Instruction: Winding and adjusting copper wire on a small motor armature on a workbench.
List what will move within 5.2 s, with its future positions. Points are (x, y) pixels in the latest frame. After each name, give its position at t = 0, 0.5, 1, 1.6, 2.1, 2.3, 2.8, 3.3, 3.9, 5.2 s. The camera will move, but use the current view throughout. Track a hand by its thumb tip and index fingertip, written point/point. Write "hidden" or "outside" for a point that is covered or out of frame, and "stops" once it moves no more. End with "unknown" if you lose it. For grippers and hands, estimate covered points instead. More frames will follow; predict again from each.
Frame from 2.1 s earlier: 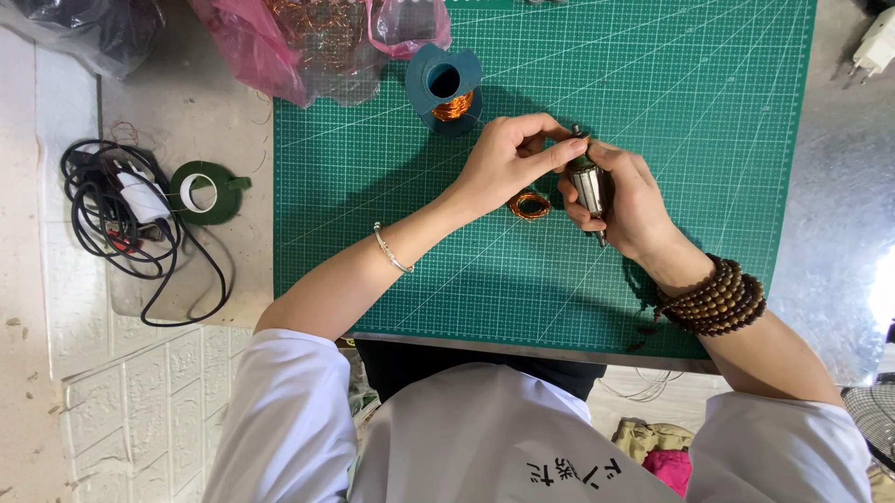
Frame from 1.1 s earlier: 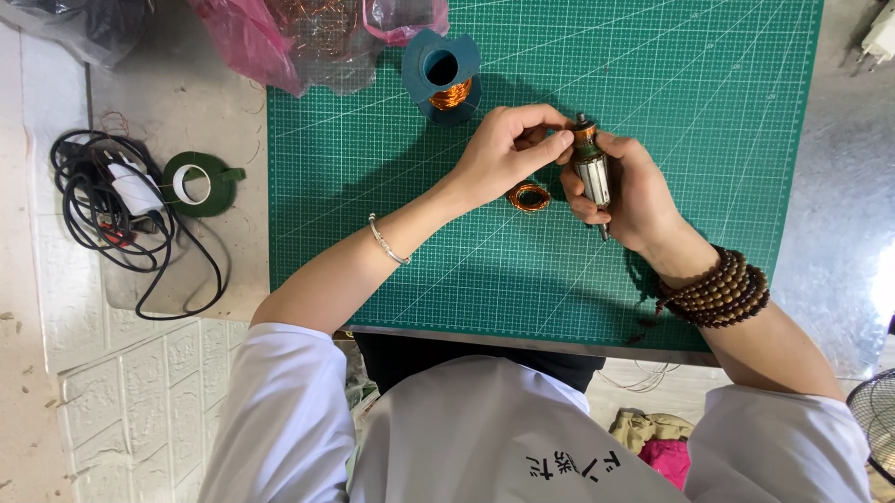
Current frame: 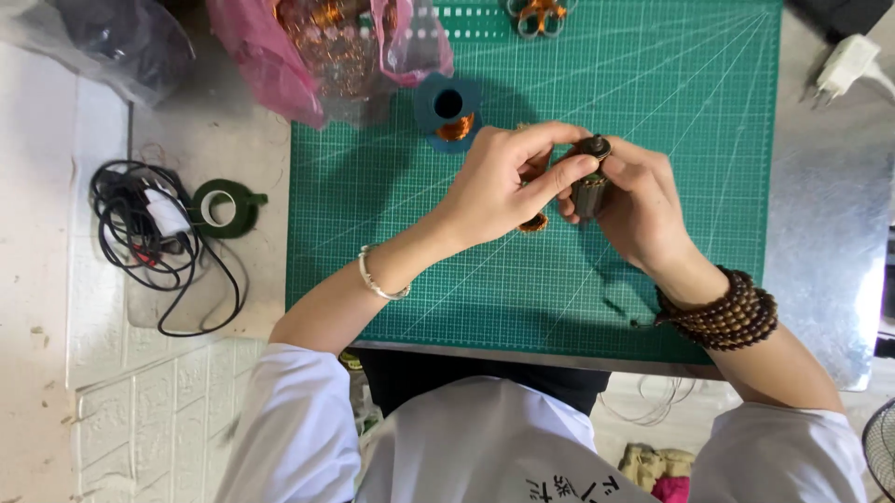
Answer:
small motor armature: (590, 182) (559, 169) (568, 165) (570, 172) (570, 178) (549, 136) (566, 148) (563, 170) (549, 122) (564, 155)
left hand: (588, 159)/(601, 141) (553, 150)/(550, 109) (560, 140)/(557, 116) (556, 143)/(570, 120) (552, 146)/(579, 133) (546, 111)/(556, 91) (554, 126)/(560, 95) (555, 146)/(574, 129) (538, 108)/(544, 73) (554, 137)/(566, 97)
right hand: (610, 155)/(572, 168) (583, 134)/(534, 176) (585, 118)/(536, 167) (597, 127)/(549, 182) (596, 128)/(523, 193) (579, 111)/(518, 143) (579, 130)/(548, 148) (585, 149)/(532, 184) (543, 148)/(526, 124) (582, 152)/(537, 156)

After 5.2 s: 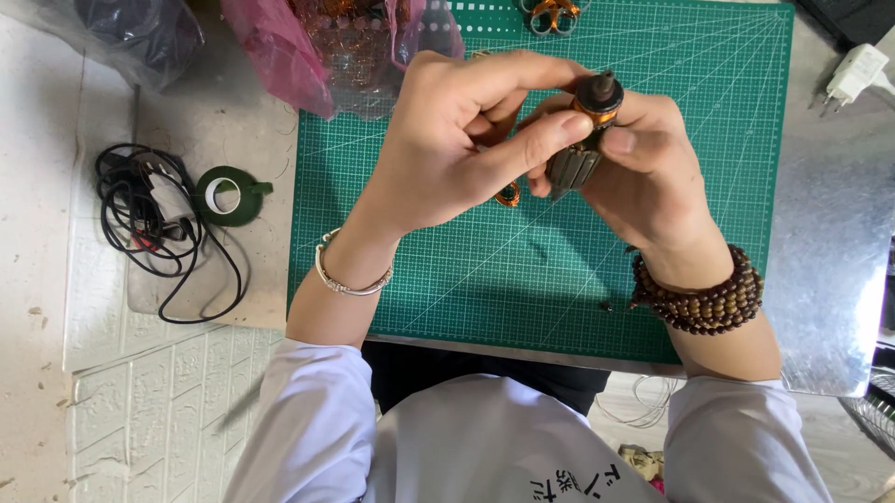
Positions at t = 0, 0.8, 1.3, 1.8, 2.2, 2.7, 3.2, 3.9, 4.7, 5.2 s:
small motor armature: (583, 140) (593, 157) (585, 160) (567, 139) (566, 110) (556, 145) (548, 121) (546, 171) (567, 161) (561, 139)
small copper wire coil: (506, 193) (506, 193) (506, 193) (510, 193) (513, 188) (506, 190) (490, 202) (488, 211) (492, 211) (495, 212)
left hand: (575, 120)/(588, 79) (591, 138)/(594, 106) (581, 141)/(594, 106) (573, 125)/(582, 89) (557, 97)/(556, 58) (549, 122)/(556, 90) (550, 113)/(548, 80) (558, 153)/(580, 133) (587, 177)/(601, 136) (581, 142)/(587, 117)
right hand: (602, 137)/(553, 141) (610, 141)/(564, 174) (614, 140)/(565, 176) (576, 136)/(545, 132) (534, 142)/(579, 88) (553, 184)/(540, 129) (525, 170)/(537, 120) (572, 208)/(510, 189) (538, 200)/(529, 178) (535, 185)/(561, 145)

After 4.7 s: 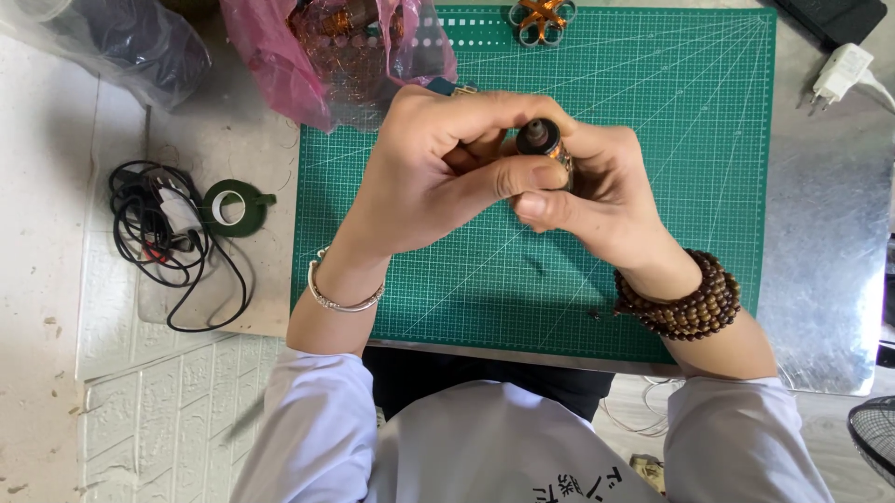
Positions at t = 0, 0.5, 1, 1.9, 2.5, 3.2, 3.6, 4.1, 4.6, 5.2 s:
small motor armature: (545, 159) (539, 139) (541, 169) (535, 126) (534, 147) (542, 160) (557, 147) (559, 147) (544, 163) (564, 162)
left hand: (560, 172)/(574, 134) (553, 140)/(561, 117) (543, 166)/(559, 135) (544, 114)/(537, 110) (537, 145)/(551, 117) (536, 142)/(555, 117) (528, 131)/(561, 84) (530, 119)/(554, 89) (545, 149)/(570, 115) (563, 157)/(577, 121)
right hand: (521, 198)/(513, 178) (517, 183)/(541, 146) (562, 192)/(495, 130) (525, 163)/(525, 117) (548, 189)/(513, 166) (577, 175)/(497, 185) (600, 156)/(510, 175) (595, 152)/(511, 186) (574, 160)/(514, 174) (575, 163)/(522, 148)

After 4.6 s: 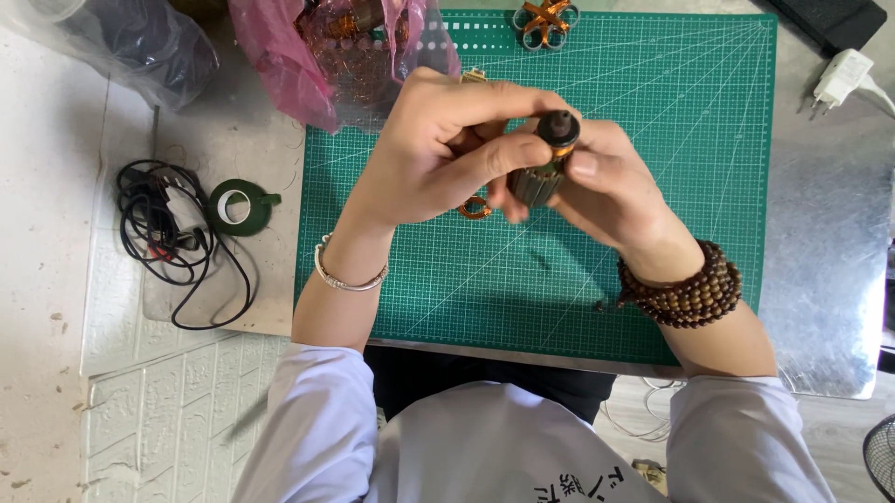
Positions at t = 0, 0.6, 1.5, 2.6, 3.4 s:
small motor armature: (545, 162) (565, 162) (569, 176) (544, 123) (529, 126)
small copper wire coil: (475, 207) hidden hidden (471, 182) (457, 208)
left hand: (546, 147)/(571, 115) (563, 156)/(578, 120) (568, 175)/(589, 137) (534, 99)/(531, 70) (537, 114)/(551, 96)
right hand: (575, 159)/(515, 173) (576, 163)/(523, 148) (586, 183)/(561, 190) (553, 146)/(521, 122) (553, 132)/(518, 145)

